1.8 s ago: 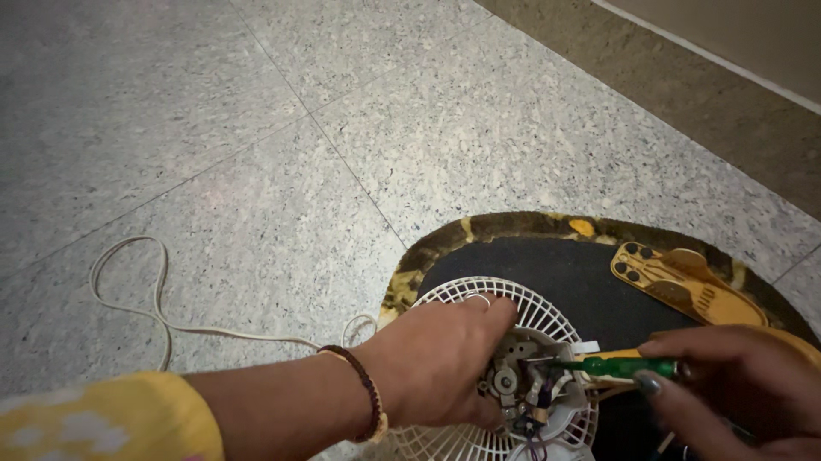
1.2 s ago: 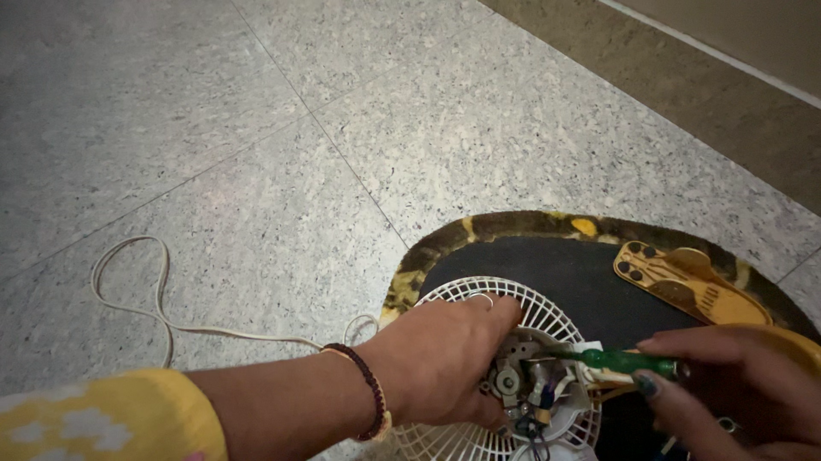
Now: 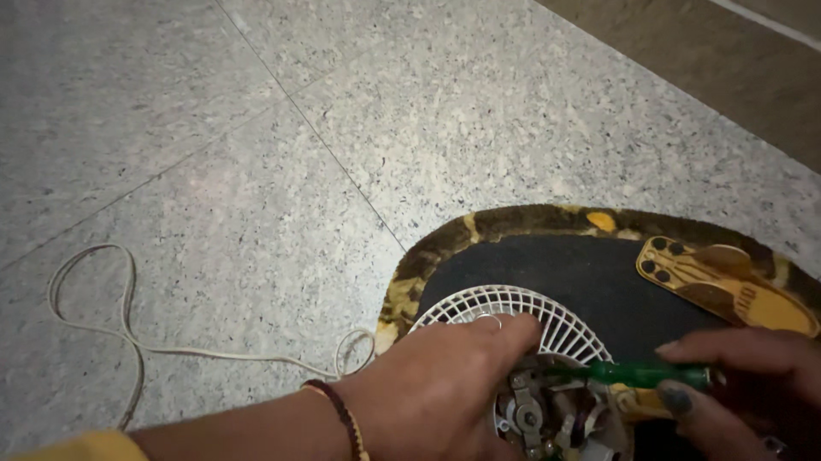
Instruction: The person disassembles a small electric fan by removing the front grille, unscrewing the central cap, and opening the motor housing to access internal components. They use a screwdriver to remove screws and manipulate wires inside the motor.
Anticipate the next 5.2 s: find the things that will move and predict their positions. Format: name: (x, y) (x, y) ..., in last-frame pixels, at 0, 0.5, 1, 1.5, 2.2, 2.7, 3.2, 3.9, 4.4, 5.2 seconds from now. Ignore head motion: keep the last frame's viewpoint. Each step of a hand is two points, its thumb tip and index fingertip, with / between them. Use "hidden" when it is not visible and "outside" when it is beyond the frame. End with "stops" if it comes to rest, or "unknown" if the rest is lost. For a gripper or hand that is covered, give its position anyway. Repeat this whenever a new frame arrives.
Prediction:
green-handled screwdriver: (626, 374) (669, 394) (641, 390) (660, 383) (636, 390) (653, 380) (644, 376) (650, 378) (667, 390) (671, 391)
small white and yellow fan body: (536, 410) (539, 415) (541, 417) (537, 419) (540, 419) (541, 417) (542, 414) (546, 415) (546, 424) (543, 417)
left hand: outside/(517, 367) outside/(516, 368) outside/(514, 375) outside/(507, 375) outside/(508, 369) outside/(511, 372) outside/(510, 370) outside/(531, 358) (517, 421)/(534, 371) (531, 405)/(529, 364)
right hand: (679, 386)/(687, 354) (693, 393)/(703, 354) (657, 413)/(646, 379) (675, 406)/(666, 377) (649, 419)/(636, 382) (662, 402)/(658, 372) (660, 401)/(653, 373) (674, 398)/(656, 366) (660, 400)/(660, 369) (673, 391)/(669, 371)

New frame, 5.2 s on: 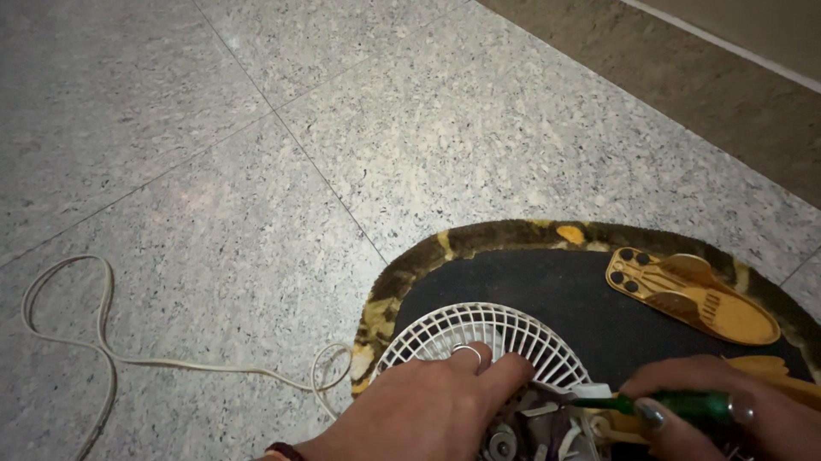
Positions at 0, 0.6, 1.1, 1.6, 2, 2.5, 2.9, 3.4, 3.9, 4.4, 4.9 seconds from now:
green-handled screwdriver: (648, 405) (646, 397) (620, 376) (617, 365) (622, 370) (622, 369) (628, 370) (622, 370) (624, 371) (616, 376) (615, 373)
small white and yellow fan body: (513, 433) (518, 434) (518, 424) (517, 419) (517, 417) (516, 414) (515, 417) (511, 420) stops
left hand: (501, 420)/(501, 378) (481, 425)/(507, 383) outside/(523, 356) (551, 417)/(526, 369) (551, 401)/(525, 368) (548, 394)/(527, 366) (551, 401)/(522, 370) (549, 395)/(523, 366) (541, 392)/(523, 366) (534, 385)/(523, 364) (542, 392)/(523, 365)
right hand: (649, 405)/(646, 385) (650, 389)/(642, 370) (642, 392)/(626, 367) (632, 379)/(627, 355) (638, 382)/(629, 357) (633, 386)/(624, 359) (647, 384)/(635, 359) (638, 388)/(626, 358) (642, 392)/(627, 365) (629, 394)/(618, 365) (626, 392)/(615, 360)

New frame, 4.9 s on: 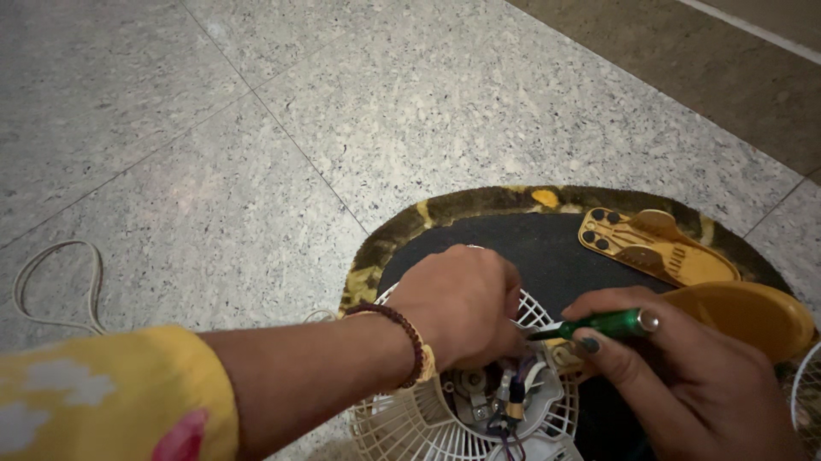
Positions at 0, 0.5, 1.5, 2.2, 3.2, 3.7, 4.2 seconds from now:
green-handled screwdriver: (588, 328) (597, 325) (599, 330) (591, 335) (610, 339) (588, 370) (579, 383)
left hand: (517, 347)/(500, 324) (520, 347)/(497, 325) (508, 344)/(491, 325) (524, 366)/(497, 327) (515, 387)/(489, 316) (503, 379)/(498, 316) (497, 407)/(491, 316)
right hand: (598, 344)/(588, 315) (606, 338)/(596, 312) (614, 344)/(600, 321) (603, 351)/(591, 325) (620, 354)/(612, 331) (598, 379)/(592, 356) (587, 397)/(586, 375)

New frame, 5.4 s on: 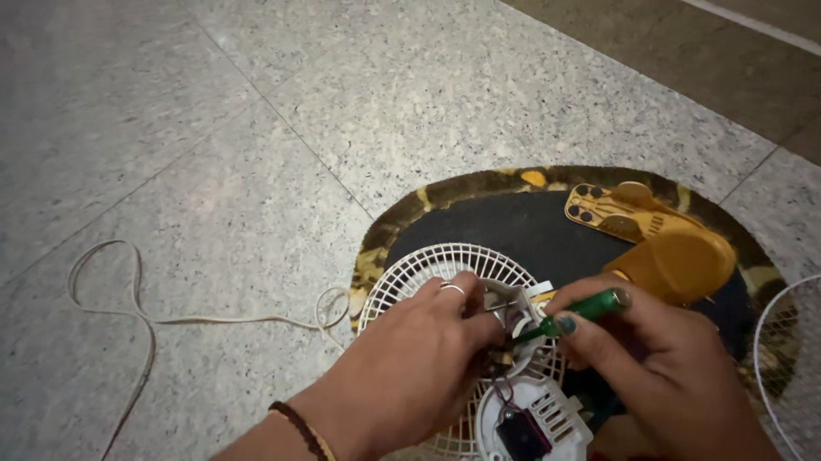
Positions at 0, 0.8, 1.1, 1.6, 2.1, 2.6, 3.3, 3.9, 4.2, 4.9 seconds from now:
green-handled screwdriver: (567, 318) (565, 320) (565, 317) (566, 320) (566, 320) (566, 322) (563, 328) (549, 331) (545, 335) (538, 339)
white motor cover with black switch: (529, 425) (529, 425) (531, 423) (512, 433) (513, 432) (522, 430) stops
left hand: (471, 372)/(492, 339) (470, 390)/(474, 369) (502, 394)/(471, 370) (479, 401)/(485, 363) (476, 396)/(481, 368) (479, 416)/(488, 334) (457, 397)/(464, 338) (476, 403)/(473, 344) (478, 405)/(461, 362) (465, 389)/(466, 360)
right hand: (575, 329)/(564, 312) (575, 319)/(563, 310) (578, 316)/(564, 305) (582, 322)/(566, 316) (578, 316)/(565, 308) (578, 320)/(565, 312) (569, 330)/(558, 319) (558, 351)/(547, 323) (552, 350)/(533, 328) (542, 355)/(528, 334)

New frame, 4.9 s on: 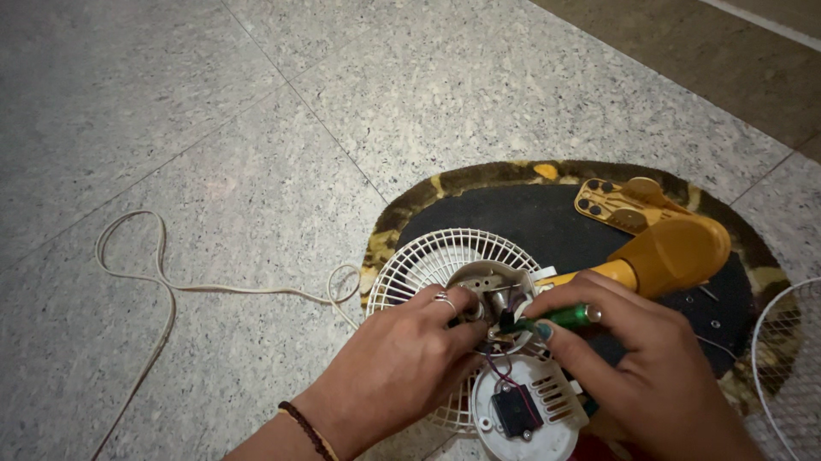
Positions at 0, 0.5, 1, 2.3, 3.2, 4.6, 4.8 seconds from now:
small white and yellow fan body: (485, 310) (484, 310) (485, 309) (473, 325) (470, 344) stops
left hand: (475, 364)/(477, 337) (474, 364)/(475, 339) (474, 364)/(478, 337) (466, 362)/(476, 340) (460, 367)/(478, 355) (452, 362)/(476, 341) (455, 359)/(472, 330)
right hand: (552, 334)/(539, 313) (553, 334)/(536, 315) (545, 339)/(535, 316) (495, 320)/(521, 314) (501, 354)/(497, 341) (494, 346)/(464, 331) (471, 369)/(456, 355)

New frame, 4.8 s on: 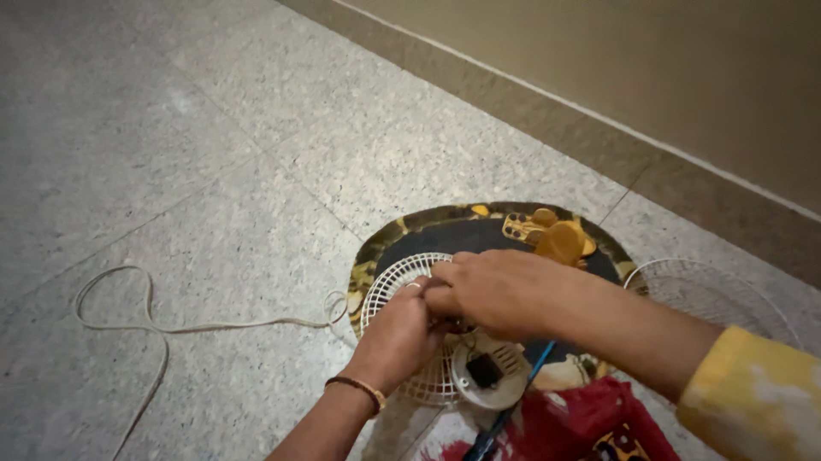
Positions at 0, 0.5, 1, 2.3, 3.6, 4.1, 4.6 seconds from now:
left hand: (439, 329)/(448, 307) (455, 326)/(460, 308) (449, 316)/(448, 308) (474, 318)/(473, 300) (476, 312)/(479, 292) (471, 306)/(471, 292) (465, 309)/(464, 293)
right hand: (456, 313)/(445, 310) (453, 279)/(461, 269) (454, 290)/(454, 268) (465, 291)/(480, 291) (493, 295)/(467, 291) (492, 297)/(461, 283) (459, 291)/(465, 283)

